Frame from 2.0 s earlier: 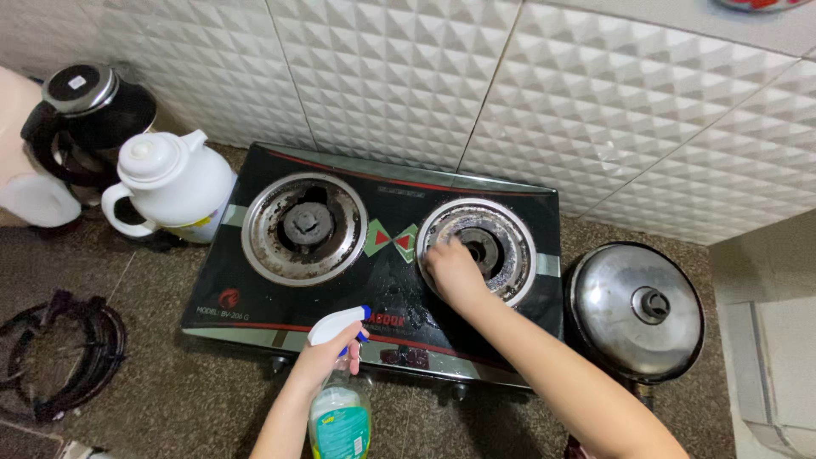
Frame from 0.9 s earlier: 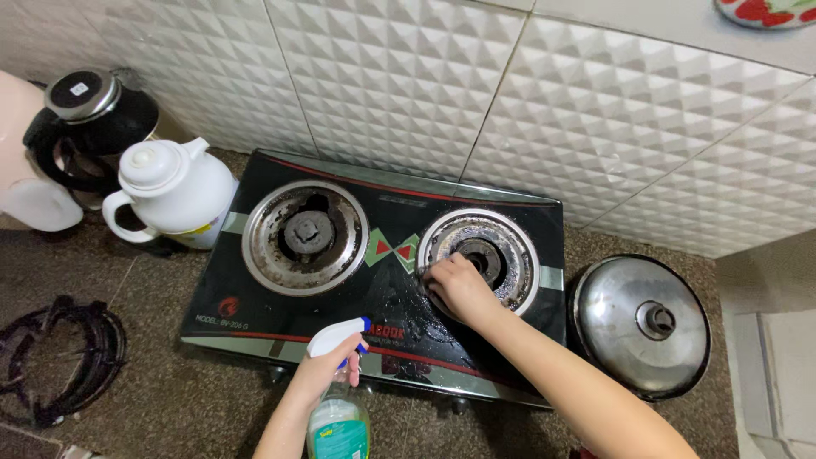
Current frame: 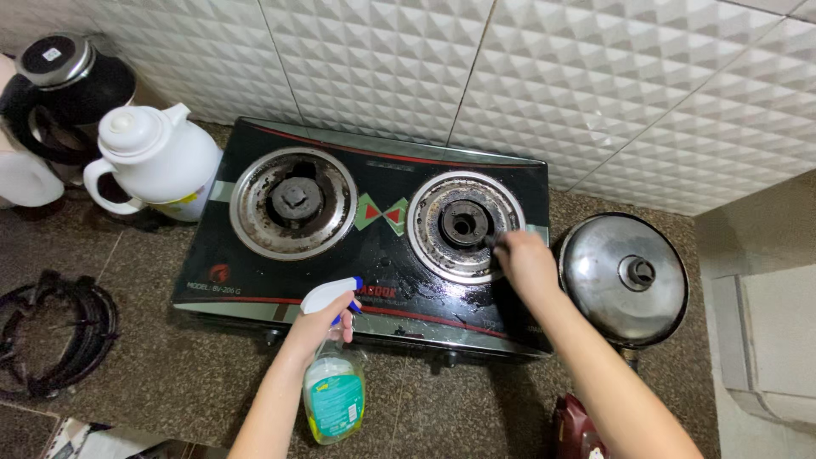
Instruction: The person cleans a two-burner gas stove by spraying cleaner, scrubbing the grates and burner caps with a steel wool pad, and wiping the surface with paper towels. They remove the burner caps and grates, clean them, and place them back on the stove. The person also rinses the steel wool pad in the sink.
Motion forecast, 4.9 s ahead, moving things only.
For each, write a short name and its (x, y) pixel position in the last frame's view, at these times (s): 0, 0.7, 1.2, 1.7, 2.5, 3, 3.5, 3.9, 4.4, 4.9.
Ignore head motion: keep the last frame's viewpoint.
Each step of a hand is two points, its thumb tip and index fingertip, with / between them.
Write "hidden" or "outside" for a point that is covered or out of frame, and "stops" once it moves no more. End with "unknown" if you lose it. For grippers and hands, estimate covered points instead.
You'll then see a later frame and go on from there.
spray cleaner bottle: (333, 372) (338, 370) (336, 373) (326, 380) (130, 395) (149, 409) hidden hidden hidden hidden
steel wool pad: (495, 242) (443, 174) (494, 267) (488, 335) (315, 415) (338, 451) hidden hidden hidden hidden
left hand: (349, 295)/(355, 307) (349, 297)/(355, 309) (348, 296)/(355, 308) (341, 298)/(348, 308) (150, 374)/(95, 347) (224, 445)/(181, 444) outside unknown
right hand: (497, 252)/(499, 245) (445, 184)/(445, 180) (487, 274)/(492, 265) (505, 304)/(483, 306) (334, 389)/(349, 373) outside outside unknown

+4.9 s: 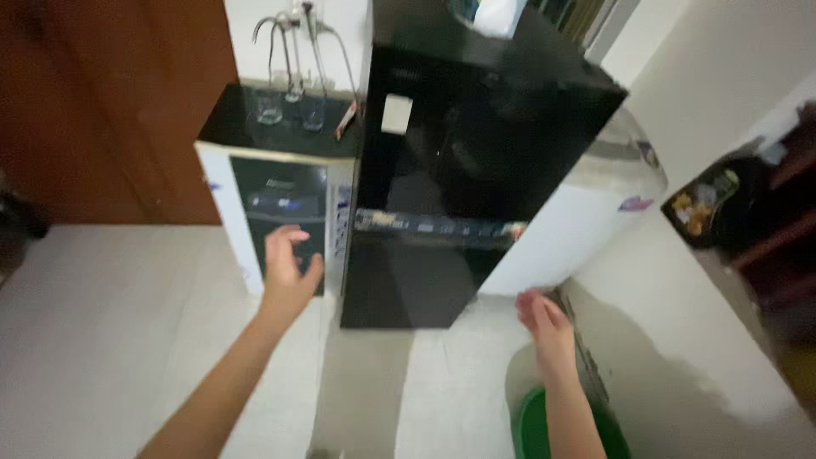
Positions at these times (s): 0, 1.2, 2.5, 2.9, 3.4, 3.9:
white paper towel: hidden hidden (571, 58) (618, 251) (720, 434) outside
white paper towel: hidden hidden (571, 58) (618, 251) (720, 434) outside
left hand: (317, 257)/(303, 235) (429, 90)/(433, 77) (497, 149)/(501, 127) (582, 248)/(595, 228) (723, 411)/(743, 457) outside
right hand: (540, 299)/(528, 292) (492, 57)/(490, 48) (593, 70)/(601, 75) (651, 263)/(648, 267) (716, 449)/(713, 446) outside

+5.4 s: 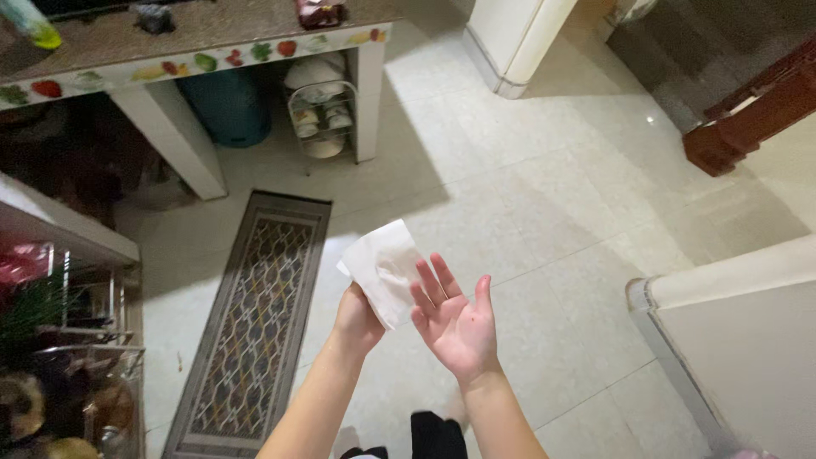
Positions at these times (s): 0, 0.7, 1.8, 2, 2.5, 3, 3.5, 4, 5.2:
white paper towel: (384, 270) (491, 236) (738, 38) outside outside (430, 188) (224, 179) (189, 84) outside
white paper towel: (384, 270) (491, 236) (738, 38) outside outside (430, 188) (224, 179) (189, 84) outside
left hand: (364, 265)/(390, 256) (475, 237)/(486, 237) (718, 77)/(702, 51) outside outside (429, 186)/(417, 174) (231, 176)/(223, 174) (173, 70)/(185, 74) outside
right hand: (490, 274)/(436, 255) (630, 234)/(557, 204) outside outside outside (534, 113)/(424, 104) (242, 107)/(188, 114) (230, 15)/(168, 27) outside

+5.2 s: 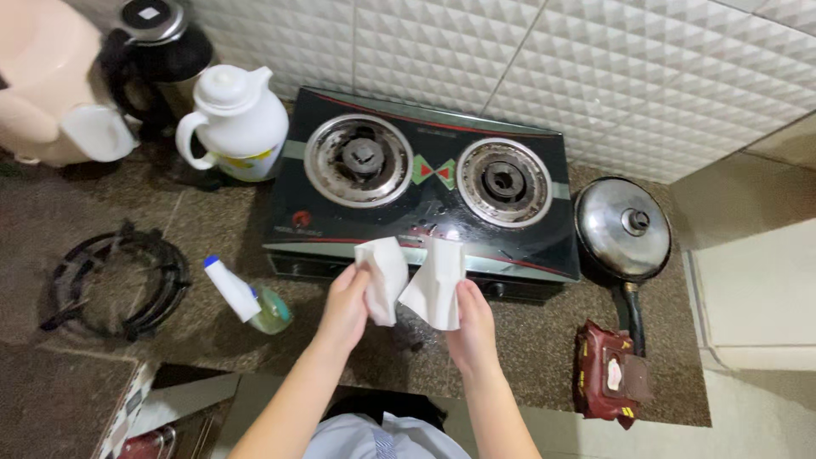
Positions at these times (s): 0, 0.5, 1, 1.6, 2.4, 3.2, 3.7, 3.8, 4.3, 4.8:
white paper towel: (436, 283) (574, 273) (552, 194) (529, 167) (465, 178) (551, 207) (546, 199) (540, 202) (528, 199) (492, 214)
white paper towel: (383, 277) (367, 279) (374, 270) (375, 277) (373, 284) (359, 297) (377, 292) (379, 293) (379, 300) (362, 308)
left hand: (366, 271)/(377, 259) (357, 268)/(360, 260) (367, 265)/(365, 257) (367, 272)/(363, 268) (366, 279)/(363, 274) (350, 294)/(347, 288) (369, 287)/(369, 281) (372, 287)/(371, 281) (371, 293)/(371, 288) (354, 303)/(352, 298)
right hand: (463, 285)/(450, 280) (582, 278)/(589, 277) (555, 191)/(563, 183) (526, 175)/(525, 175) (470, 188)/(465, 191) (549, 200)/(545, 183) (560, 202)/(557, 195) (558, 205)/(556, 199) (535, 201)/(537, 204) (494, 226)/(493, 225)

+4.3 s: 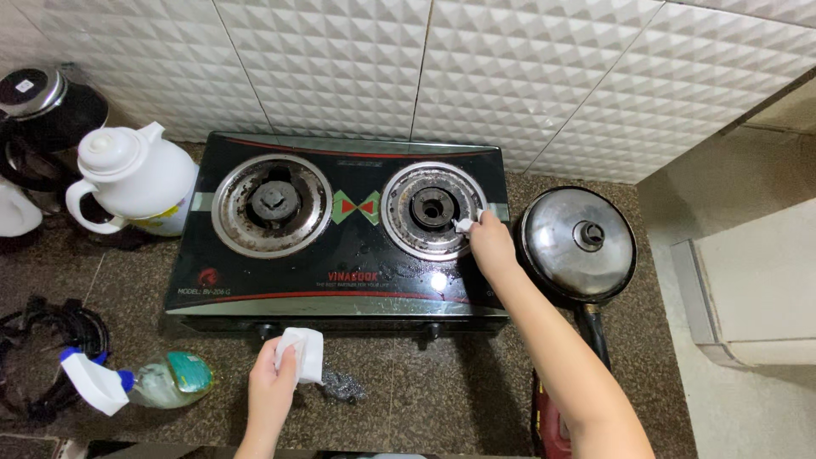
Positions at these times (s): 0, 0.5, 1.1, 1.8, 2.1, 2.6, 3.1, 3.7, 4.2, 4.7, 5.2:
white paper towel: (469, 223) (433, 241) (462, 190) (410, 192) (412, 207) (481, 218) (476, 189) (431, 235) (411, 181) (468, 168) (457, 244)
white paper towel: (302, 354) (287, 363) (308, 340) (296, 346) (300, 338) (297, 336) (288, 346) (281, 356) (285, 363) (284, 373) (294, 366)
left hand: (291, 350)/(295, 342) (275, 360)/(277, 352) (297, 334)/(300, 326) (283, 341)/(287, 336) (289, 332)/(292, 326) (285, 331)/(287, 326) (276, 342)/(278, 334) (269, 352)/(271, 345) (272, 358)/(276, 350) (272, 367)/(274, 358) (280, 361)/(286, 354)
right hand: (476, 225)/(480, 227) (436, 255)/(437, 253) (461, 197)/(462, 198) (410, 214)/(414, 211) (413, 233)/(417, 227) (483, 229)/(485, 224) (475, 191)/(479, 196) (434, 249)/(438, 248) (404, 195)/(404, 195) (467, 176)/(469, 179) (456, 240)/(460, 244)

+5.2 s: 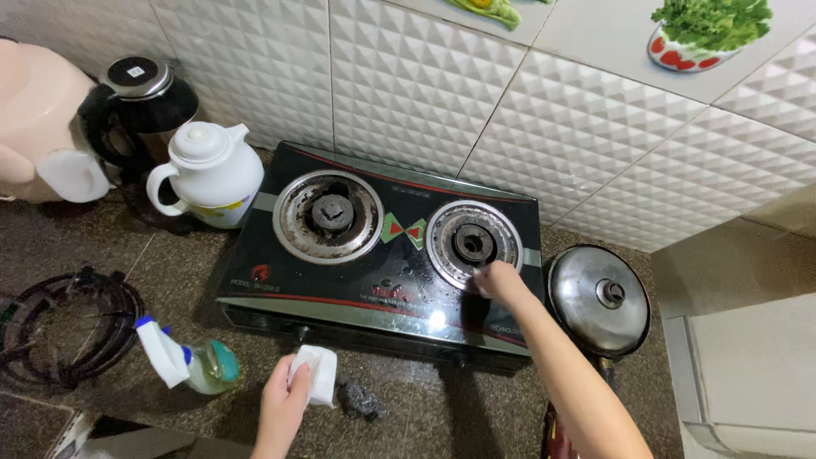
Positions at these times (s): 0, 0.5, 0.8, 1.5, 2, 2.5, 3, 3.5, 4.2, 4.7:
white paper towel: (481, 278) (376, 323) (342, 330) (319, 332) (291, 335) (294, 346) (297, 350) (313, 354) (94, 447) outside
white paper towel: (316, 375) (318, 370) (323, 351) (307, 359) (280, 367) (283, 374) (286, 377) (301, 379) (161, 445) outside
left hand: (305, 368)/(309, 363) (305, 360)/(292, 329) (338, 366)/(338, 347) (314, 343)/(317, 338) (280, 349)/(285, 350) (286, 355)/(292, 355) (289, 358)/(294, 360) (308, 360)/(315, 357) (147, 436)/(158, 421) outside
right hand: (481, 274)/(483, 278) (400, 306)/(386, 298) (372, 321)/(366, 318) (470, 360)/(451, 356) (470, 356)/(455, 360) (469, 353)/(457, 362) (467, 352)/(459, 358) (412, 347)/(395, 347) (219, 390)/(214, 389) (157, 434)/(159, 438)

